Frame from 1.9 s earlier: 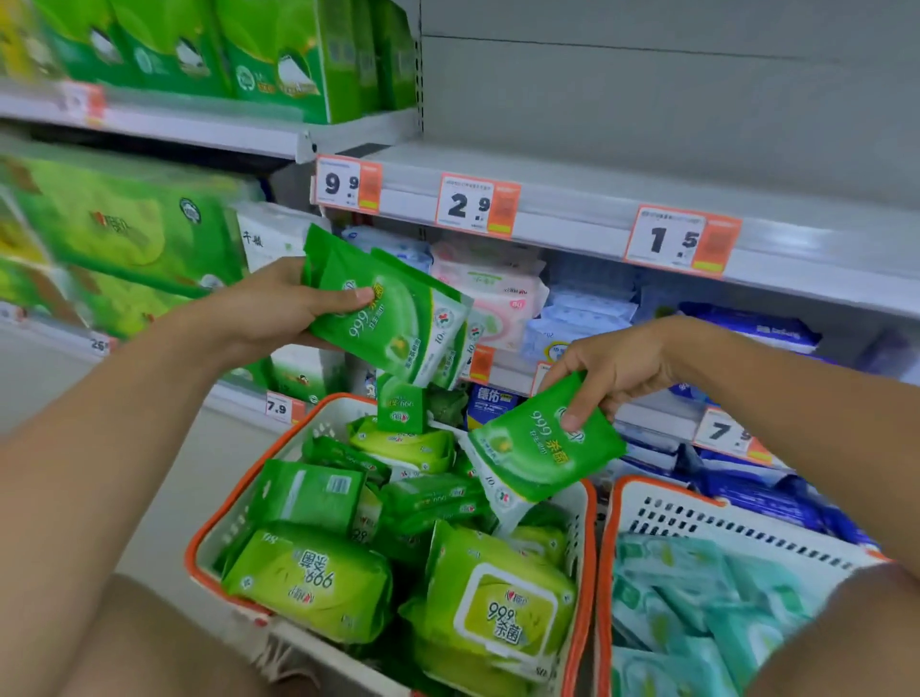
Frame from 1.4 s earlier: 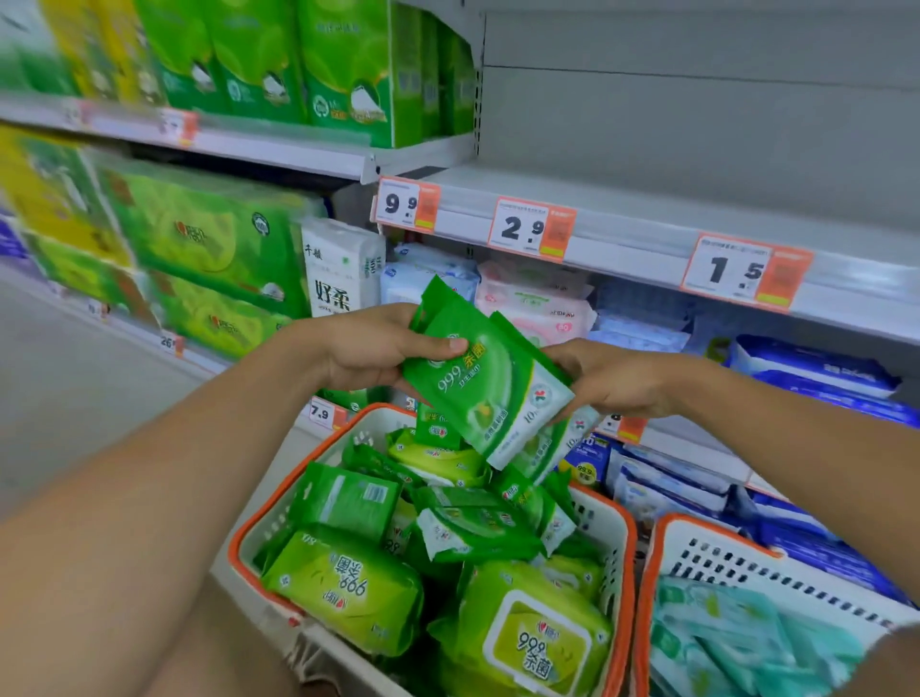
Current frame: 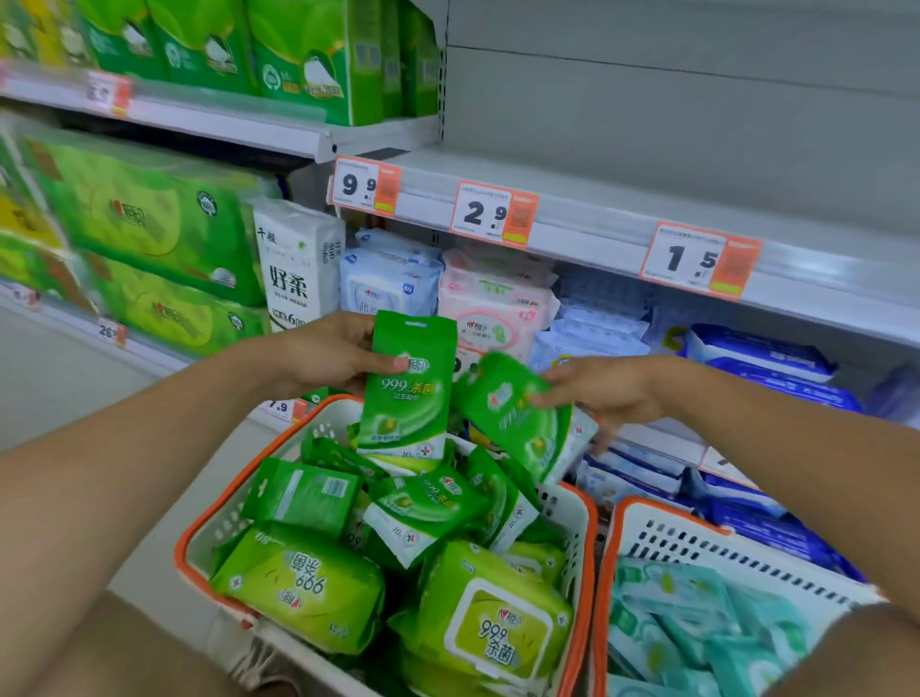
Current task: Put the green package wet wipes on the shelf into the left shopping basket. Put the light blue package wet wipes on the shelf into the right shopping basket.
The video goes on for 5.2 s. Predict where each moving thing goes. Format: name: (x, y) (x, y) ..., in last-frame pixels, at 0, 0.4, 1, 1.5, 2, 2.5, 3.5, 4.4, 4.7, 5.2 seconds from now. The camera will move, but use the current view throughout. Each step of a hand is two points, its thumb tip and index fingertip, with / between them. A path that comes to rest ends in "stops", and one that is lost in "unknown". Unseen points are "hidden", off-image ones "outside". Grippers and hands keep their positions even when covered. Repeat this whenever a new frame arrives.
flat green wet wipes pack: (407, 388) (455, 436) outside outside outside outside outside hidden hidden hidden
flat green wet wipes pack: (520, 414) (445, 469) stops
white and orange basket of green packs: (395, 553) (395, 553) (395, 553) (395, 553) (395, 553) (391, 569) (279, 542) (497, 526) stops
white and orange basket of light blue packs: (726, 611) (726, 611) (726, 611) (726, 611) (726, 611) (726, 611) outside outside outside outside
left hand: (407, 363)/(418, 351) (440, 387)/(447, 388) outside outside (424, 633)/(412, 604) (385, 641)/(373, 686) (537, 628)/(517, 598) (578, 554)/(563, 513) (666, 604)/(645, 531) (723, 671)/(717, 635)
right hand: (529, 407)/(523, 412) (481, 409)/(470, 409) outside outside outside/(451, 613) outside (617, 625)/(640, 613) outside outside outside

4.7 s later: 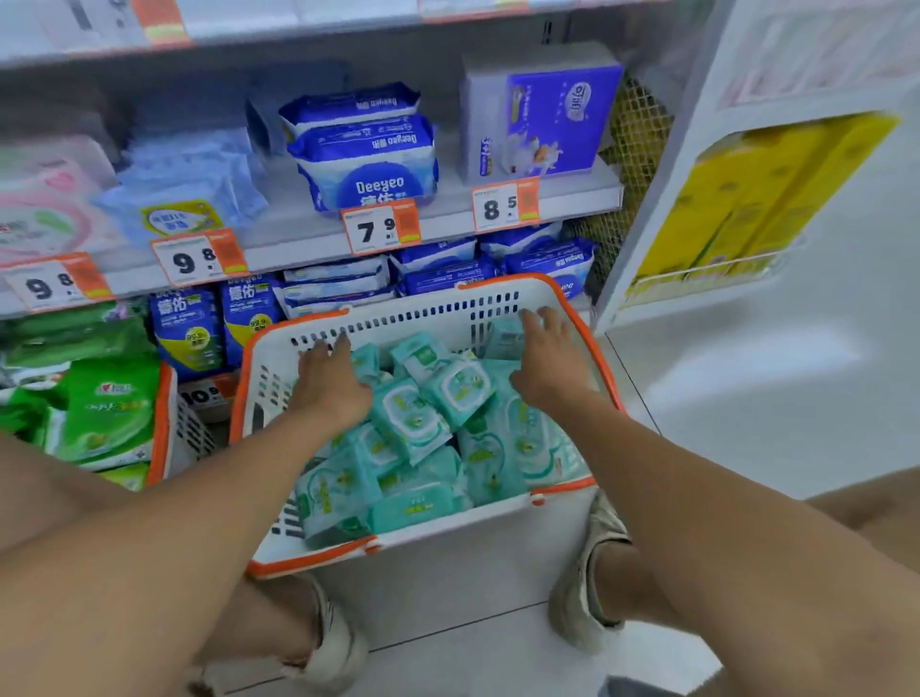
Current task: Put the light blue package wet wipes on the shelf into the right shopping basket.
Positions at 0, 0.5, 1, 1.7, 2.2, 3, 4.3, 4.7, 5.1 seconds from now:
large light blue wipes pack: (529, 434) (523, 440) (507, 367) outside outside outside hidden hidden hidden
small light blue lidded wipes pack: (460, 388) (460, 388) (460, 388) hidden hidden hidden (398, 447) (407, 439) (410, 447)
slim light blue wipes pouch: hidden hidden hidden hidden hidden hidden (484, 383) (459, 369) (465, 385)
left hand: (360, 384)/(327, 338) (415, 402)/(417, 379) (472, 373)/(457, 291) outside outside outside (424, 436)/(394, 378) (425, 439)/(391, 374) (428, 443)/(398, 398)
right hand: (522, 375)/(535, 318) (504, 436)/(524, 383) (518, 384)/(510, 324) outside outside outside (467, 432)/(523, 394) (434, 396)/(465, 397) (442, 413)/(465, 404)

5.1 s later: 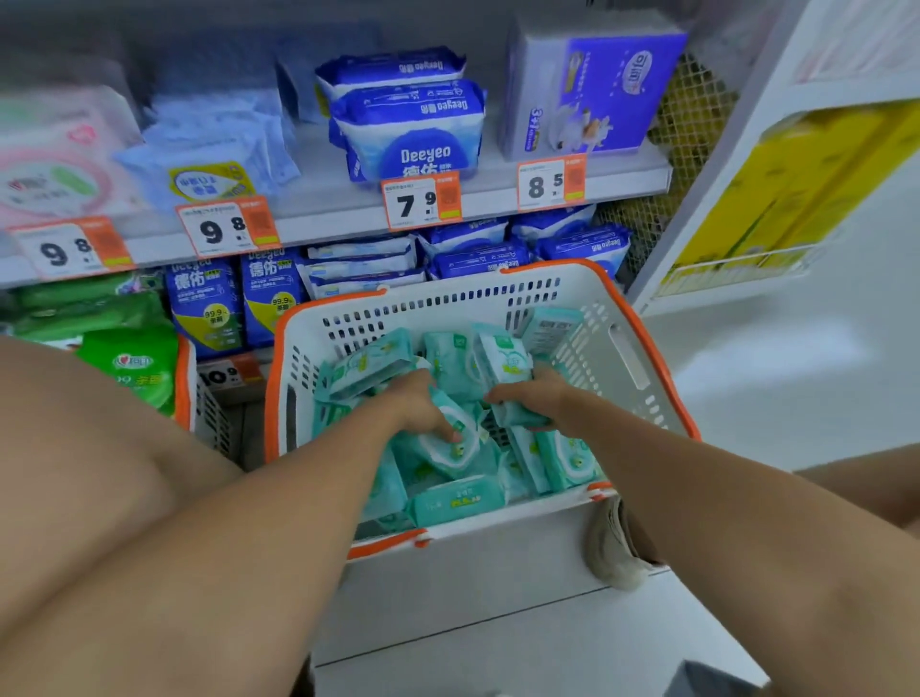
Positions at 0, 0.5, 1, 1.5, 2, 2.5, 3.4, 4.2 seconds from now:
small light blue lidded wipes pack: (448, 434) (399, 127) outside outside outside outside stops
slim light blue wipes pouch: (505, 371) (508, 174) outside outside outside outside hidden hidden
left hand: (467, 430)/(432, 384) (390, 115)/(402, 117) outside outside outside outside (448, 441)/(427, 386) (433, 467)/(398, 397)
right hand: (481, 399)/(502, 391) (513, 190)/(510, 183) outside outside outside outside (503, 443)/(521, 416) (459, 479)/(479, 468)

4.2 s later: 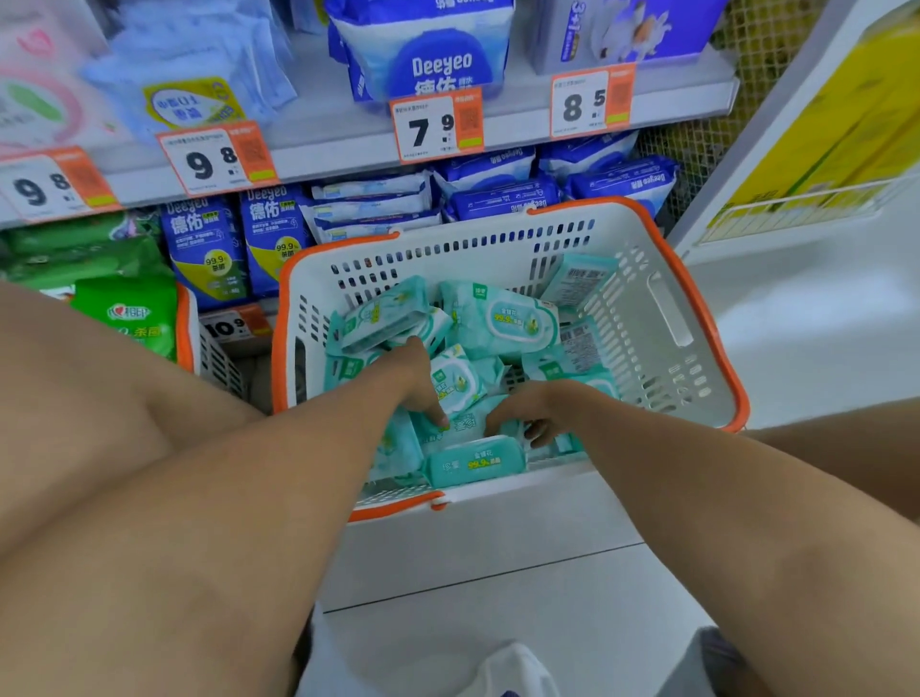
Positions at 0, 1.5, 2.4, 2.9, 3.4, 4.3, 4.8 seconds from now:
large light blue wipes pack: (467, 424) outside outside outside hidden hidden hidden
small light blue lidded wipes pack: (451, 384) hidden hidden hidden (437, 364) (448, 354) (469, 327)
small light blue lidded wipes pack: (609, 432) (609, 432) (609, 432) (609, 432) (609, 432) (594, 419) (563, 361)
left hand: (450, 426)/(413, 352) outside outside outside (442, 406)/(437, 408) (454, 366)/(423, 328) (482, 317)/(450, 319)
right hand: (477, 439)/(499, 427) outside outside outside (493, 429)/(516, 424) (582, 412)/(587, 374) (565, 363)/(546, 330)

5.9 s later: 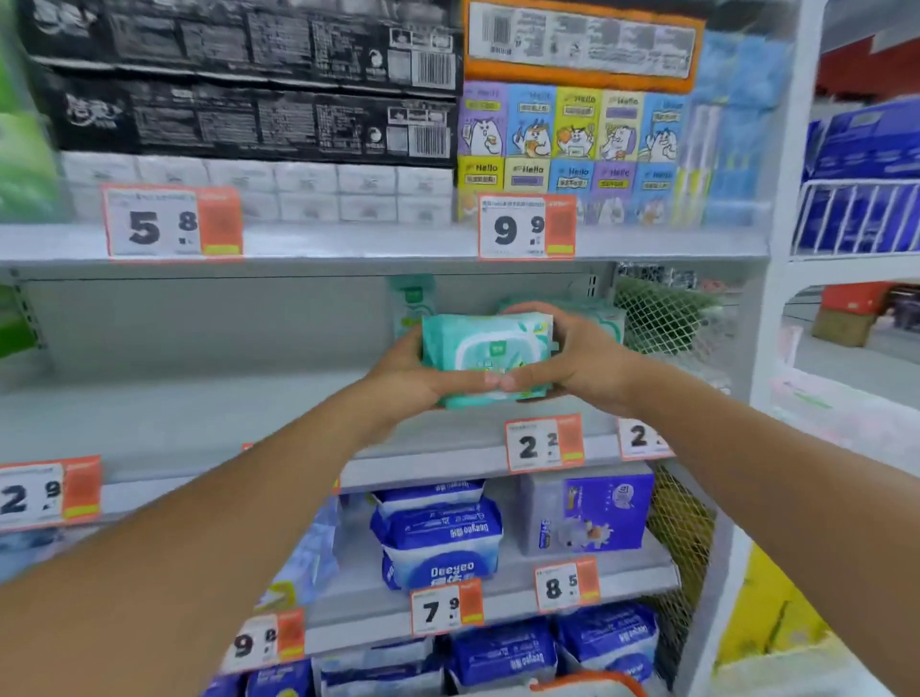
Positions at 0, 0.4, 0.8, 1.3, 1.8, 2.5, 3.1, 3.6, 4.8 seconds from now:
small light blue lidded wipes pack: (482, 328) (463, 349) (452, 327) hidden hidden hidden (478, 323) (478, 323) hidden
large light blue wipes pack: outside outside outside outside outside outside (546, 504) (585, 359) hidden
left hand: (500, 387)/(480, 333) (478, 400)/(460, 366) (464, 392)/(445, 373) (505, 513)/(506, 520) outside outside (514, 512)/(469, 461) (545, 365)/(521, 340) outside
right hand: (503, 397)/(497, 330) (467, 386)/(462, 330) (473, 365)/(467, 321) (557, 513)/(555, 527) outside outside (598, 544)/(614, 486) (619, 366)/(632, 346) outside

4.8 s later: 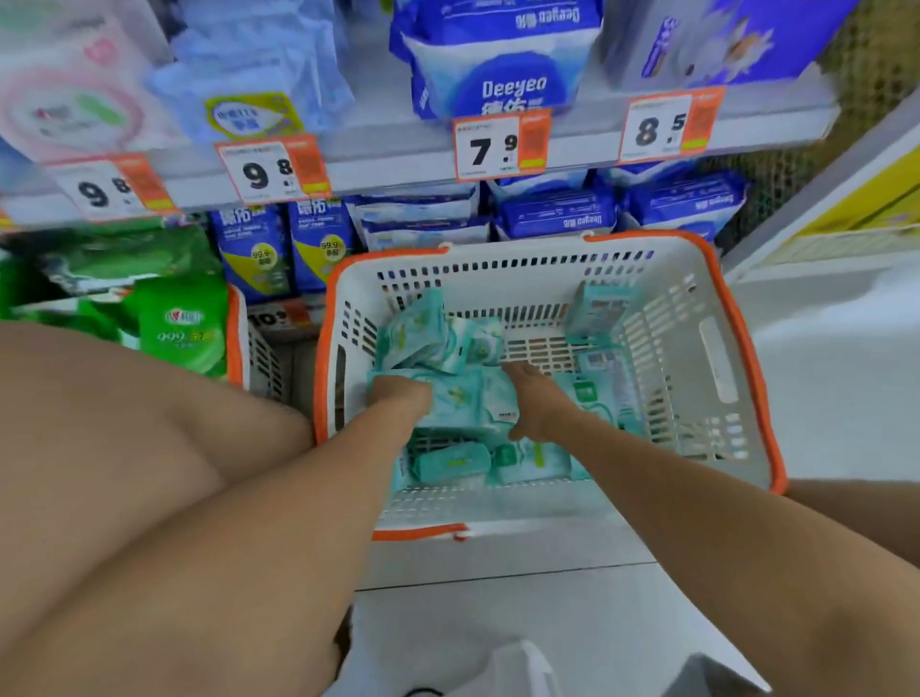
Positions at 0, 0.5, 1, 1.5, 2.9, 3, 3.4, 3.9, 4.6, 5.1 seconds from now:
large light blue wipes pack: (448, 400) (508, 374) (643, 236) hidden hidden hidden hidden hidden hidden hidden
slim light blue wipes pouch: hidden (495, 426) (495, 426) (495, 426) (495, 426) (499, 439) (497, 402) (520, 441) (502, 358) (453, 367)
slim light blue wipes pouch: (586, 402) (586, 402) (586, 402) (586, 402) (586, 402) (609, 406) (572, 373) (576, 368) (576, 361) (499, 376)
left hand: (415, 393)/(397, 389) (462, 362)/(456, 376) (588, 252)/(555, 236) unknown
right hand: (508, 439)/(508, 362) (549, 399)/(553, 352) (719, 223)/(691, 219) unknown

